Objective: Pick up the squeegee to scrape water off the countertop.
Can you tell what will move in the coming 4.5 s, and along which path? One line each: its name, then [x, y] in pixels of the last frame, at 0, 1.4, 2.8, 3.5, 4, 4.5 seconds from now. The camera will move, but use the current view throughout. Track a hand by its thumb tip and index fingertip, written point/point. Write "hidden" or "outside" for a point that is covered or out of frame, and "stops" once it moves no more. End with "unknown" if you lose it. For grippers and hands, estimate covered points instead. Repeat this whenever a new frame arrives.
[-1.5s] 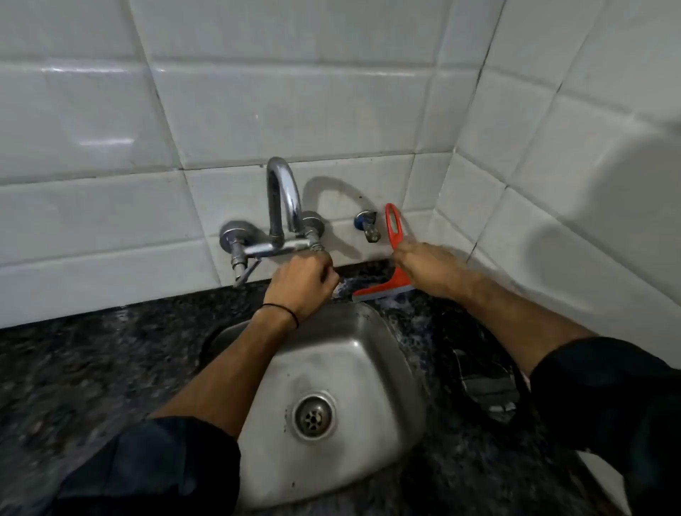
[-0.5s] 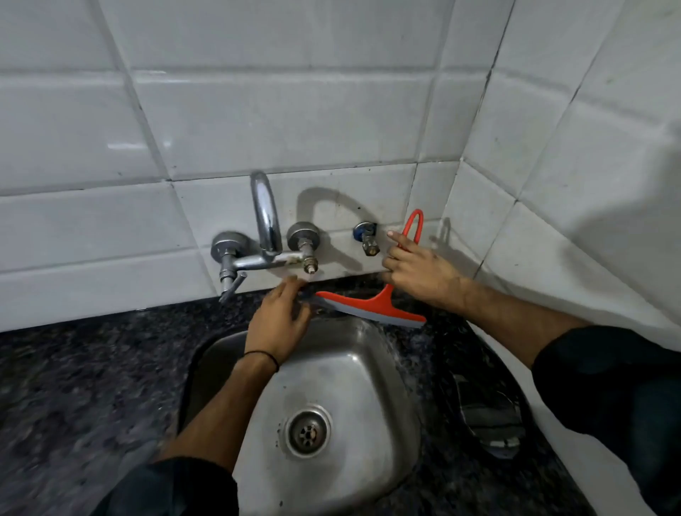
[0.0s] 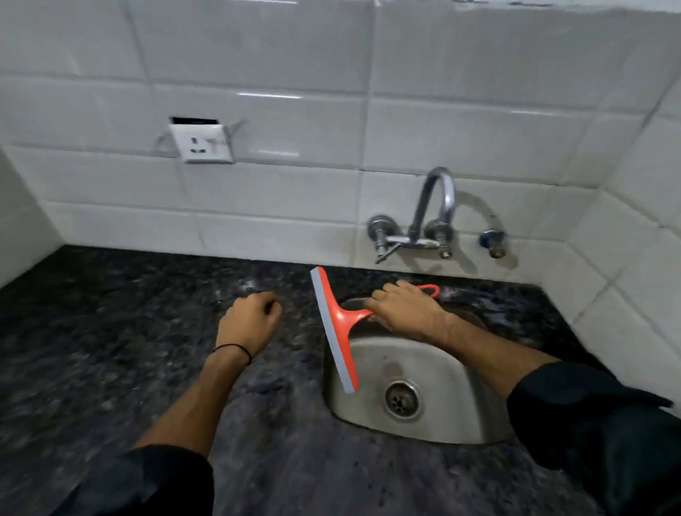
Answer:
red squeegee with grey blade: [349, 318] [24, 250] [13, 270] [14, 305] [102, 298] outside
left hand: [276, 304]/[281, 310] [31, 328]/outside outside outside outside outside
right hand: [372, 315]/[369, 304] [52, 248]/[32, 245] [42, 283]/[28, 276] [39, 295]/[35, 295] [121, 290]/[115, 291] outside

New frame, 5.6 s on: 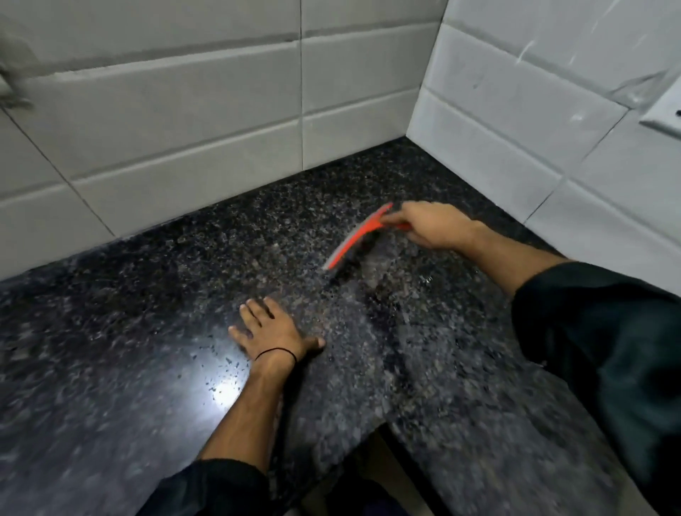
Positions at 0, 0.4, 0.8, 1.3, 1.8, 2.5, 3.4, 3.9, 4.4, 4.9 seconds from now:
red squeegee with grey blade: [372, 223] [279, 222] [379, 288] [415, 300] [317, 333] [478, 319] [421, 263] [506, 324] [478, 228] [419, 189]
left hand: [323, 340]/[262, 299] [321, 360]/[256, 308] [319, 364]/[256, 306] [317, 379]/[255, 345] [326, 449]/[236, 406] [390, 385]/[348, 355] [373, 353]/[314, 292] [378, 346]/[337, 298] [421, 296]/[381, 243] [416, 298]/[380, 242]
right hand: [404, 235]/[376, 227] [302, 223]/[284, 221] [412, 283]/[395, 280] [456, 291]/[414, 293] [341, 321]/[327, 323] [533, 310]/[486, 308] [455, 262]/[436, 257] [558, 329]/[511, 316] [511, 240]/[479, 228] [439, 197]/[423, 190]

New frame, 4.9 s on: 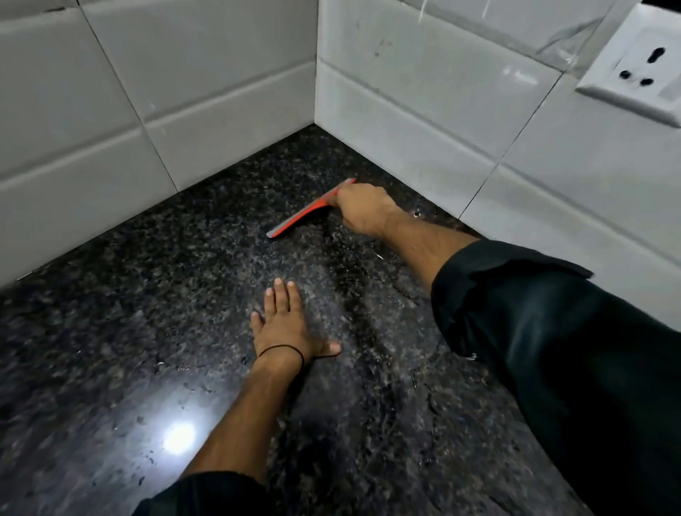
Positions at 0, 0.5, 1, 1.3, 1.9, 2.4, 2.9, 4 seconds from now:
red squeegee with grey blade: [323, 201] [484, 309] [444, 228] [391, 204] [576, 329] outside [572, 513] [627, 475]
left hand: [338, 346]/[286, 279] [344, 345]/[295, 288] [390, 351]/[348, 291] [387, 350]/[348, 289] [364, 363]/[340, 316] [270, 500]/[256, 426] [360, 483]/[325, 412] [388, 486]/[335, 405]
right hand: [349, 209]/[331, 201] [533, 319]/[490, 304] [476, 236]/[450, 226] [417, 208]/[399, 202] [622, 351]/[598, 330] outside [638, 482]/[568, 485] outside/[625, 460]

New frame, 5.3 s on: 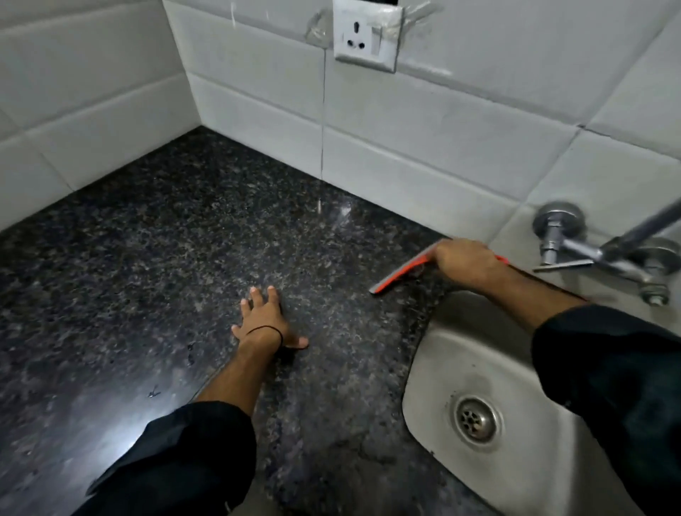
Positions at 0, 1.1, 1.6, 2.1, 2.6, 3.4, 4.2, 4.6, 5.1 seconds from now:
red squeegee with grey blade: [421, 260] [306, 196] [420, 295] [369, 335] [124, 316] [363, 430] [363, 371] [476, 401] [449, 305]
left hand: [306, 344]/[269, 286] [330, 344]/[300, 288] [331, 346]/[301, 291] [262, 333]/[258, 310] [131, 445]/[79, 411] [157, 437]/[131, 395] [310, 496]/[297, 422] [318, 460]/[305, 441] [395, 379]/[352, 329]
right hand: [436, 259]/[435, 255] [328, 198]/[322, 199] [442, 298]/[437, 294] [399, 353]/[367, 335] [158, 321]/[133, 319] [425, 429]/[370, 421] [405, 365]/[357, 364] [537, 395]/[477, 390] [487, 340]/[454, 310]

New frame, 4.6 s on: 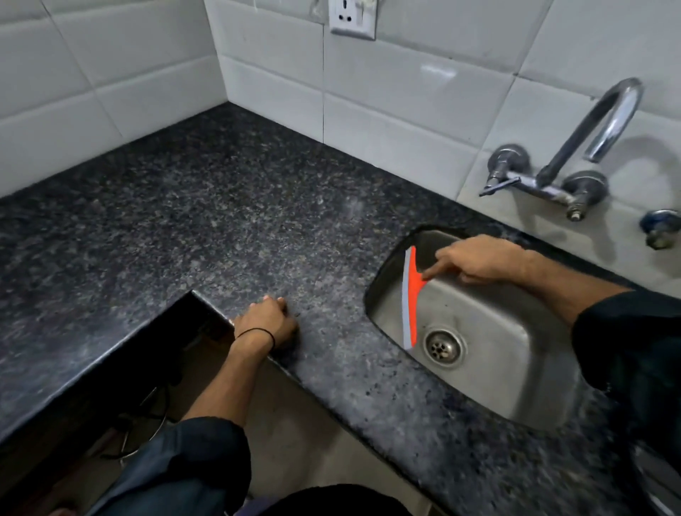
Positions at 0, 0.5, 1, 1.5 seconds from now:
red squeegee with grey blade: [417, 282] [407, 218] [385, 185] [437, 286]
left hand: [292, 320]/[285, 313] [360, 276]/[331, 241] [356, 270]/[326, 224] [344, 257]/[328, 227]
right hand: [463, 274]/[418, 274] [434, 245]/[412, 224] [394, 198]/[392, 196] [466, 291]/[441, 283]

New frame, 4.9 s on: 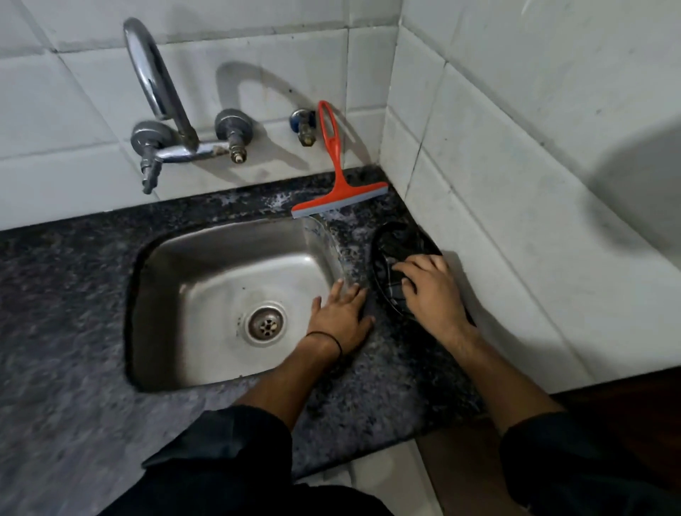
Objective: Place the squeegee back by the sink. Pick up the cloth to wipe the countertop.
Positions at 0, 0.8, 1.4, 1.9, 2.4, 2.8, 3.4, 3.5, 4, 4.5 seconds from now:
dark checked cloth: [398, 281] [399, 270] [223, 300] outside outside outside outside outside outside outside
left hand: [371, 316]/[364, 285] [359, 307]/[365, 286] [146, 342]/[163, 340] outside outside outside outside outside outside outside
right hand: [406, 281]/[397, 263] [402, 256]/[392, 240] [227, 291]/[213, 266] outside outside outside outside outside outside outside

